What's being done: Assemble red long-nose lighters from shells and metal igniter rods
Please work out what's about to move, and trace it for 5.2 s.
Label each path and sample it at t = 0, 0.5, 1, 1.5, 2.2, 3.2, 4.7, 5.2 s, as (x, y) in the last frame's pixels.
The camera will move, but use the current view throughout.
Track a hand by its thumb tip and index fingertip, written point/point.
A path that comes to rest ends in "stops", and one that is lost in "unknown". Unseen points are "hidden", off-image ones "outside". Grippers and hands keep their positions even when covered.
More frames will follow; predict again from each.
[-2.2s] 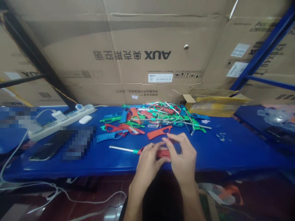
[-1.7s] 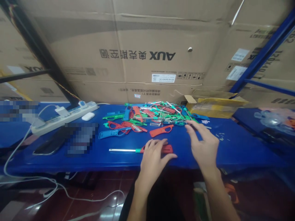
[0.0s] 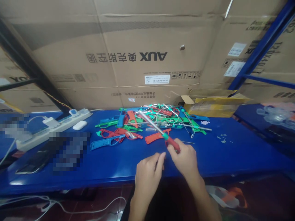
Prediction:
assembled red long-nose lighter: (166, 137) (159, 141) (160, 140) (170, 136) (171, 133) (170, 132) (164, 134) (176, 131)
right hand: (170, 144)/(171, 150) (169, 147)/(167, 146) (169, 147)/(167, 144) (172, 143)/(170, 145) (172, 142)/(173, 146) (174, 140)/(173, 135) (169, 142)/(165, 138) (176, 140)/(174, 138)

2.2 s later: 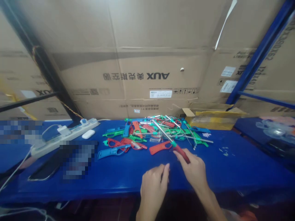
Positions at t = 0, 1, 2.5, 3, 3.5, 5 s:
assembled red long-nose lighter: (174, 144) (174, 143) (168, 145) (179, 142) (225, 103) hidden
right hand: (176, 152)/(177, 157) (178, 151)/(176, 147) (173, 153)/(169, 149) (179, 151)/(177, 149) (235, 107)/(229, 107) (160, 141)/(158, 139)

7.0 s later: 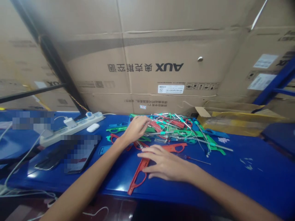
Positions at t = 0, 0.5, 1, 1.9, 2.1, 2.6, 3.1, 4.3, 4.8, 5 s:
red lighter shell half: (140, 173) (166, 168) stops
metal igniter rod with green collar: hidden hidden (152, 123) (151, 126) (148, 124) (155, 131) (153, 124) (160, 135) (151, 143) (152, 145)
metal igniter rod with green collar: hidden (181, 120) (181, 120) (175, 124) (185, 117) (185, 123) stops
left hand: (150, 123)/(151, 124) (155, 131)/(152, 129) (152, 126)/(150, 130) (163, 128)/(169, 138) (159, 124)/(166, 133) (164, 133)/(165, 122) (158, 133)/(160, 131) (158, 137)/(159, 135) (153, 146)/(155, 145) (154, 149)/(155, 147)
right hand: (150, 176)/(145, 172) (159, 161)/(154, 148) (177, 126)/(174, 124) (169, 129)/(167, 132) (177, 122)/(176, 126) (164, 135)/(164, 138) (167, 140)/(165, 130) (172, 147)/(172, 143) (169, 151)/(169, 151) (170, 146)/(168, 148)

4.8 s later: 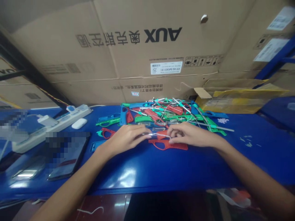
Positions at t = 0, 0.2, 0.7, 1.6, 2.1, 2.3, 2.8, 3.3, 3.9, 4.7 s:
red lighter shell half: (169, 144) (169, 144) (169, 145) (169, 145) (168, 146) (169, 146) (170, 148) (171, 149) (170, 150) (172, 152)
metal igniter rod with green collar: (147, 134) (149, 136) (146, 140) (147, 143) (147, 144) (148, 143) (148, 146) (133, 145) (131, 145) (137, 146)
left hand: (150, 138)/(152, 135) (152, 140)/(152, 137) (152, 141)/(151, 139) (152, 143)/(152, 141) (153, 145)/(151, 142) (153, 145)/(151, 143) (152, 147)/(152, 147) (161, 148)/(160, 147) (157, 142)/(156, 143) (156, 120)/(154, 122)
right hand: (168, 140)/(168, 139) (169, 135)/(167, 136) (173, 149)/(168, 146) (172, 148)/(169, 149) (172, 147)/(170, 149) (173, 147)/(171, 149) (173, 149)/(171, 151) (172, 148)/(172, 152) (171, 151)/(171, 151) (194, 117)/(191, 118)

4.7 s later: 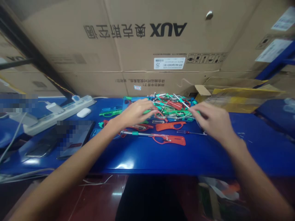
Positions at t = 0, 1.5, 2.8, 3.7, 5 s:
small green plastic trigger: hidden hidden (155, 129) (161, 119) (163, 137)
left hand: (156, 112)/(154, 114) (157, 129)/(150, 130) (115, 126)/(114, 122) (160, 120)/(160, 117) (161, 134)/(158, 135)
right hand: (191, 111)/(189, 112) (162, 108)/(159, 109) (156, 131)/(155, 132) (166, 121)/(166, 118) (170, 143)/(174, 137)

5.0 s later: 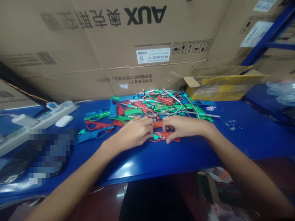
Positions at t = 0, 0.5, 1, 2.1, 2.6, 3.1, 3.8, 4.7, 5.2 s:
small green plastic trigger: (155, 137) (156, 135) (158, 137) (157, 133) (157, 132) (157, 132) (154, 133) (156, 130) (157, 131)
left hand: (153, 134)/(151, 135) (153, 132)/(151, 133) (156, 135)/(155, 136) (156, 132)/(153, 131) (156, 133)/(153, 132) (156, 132)/(153, 131) (156, 135)/(150, 132) (154, 128)/(154, 130) (155, 128)/(153, 129)
right hand: (163, 142)/(167, 135) (164, 143)/(169, 135) (167, 144)/(171, 136) (165, 137)/(169, 133) (164, 138)/(167, 134) (161, 134)/(164, 134) stops

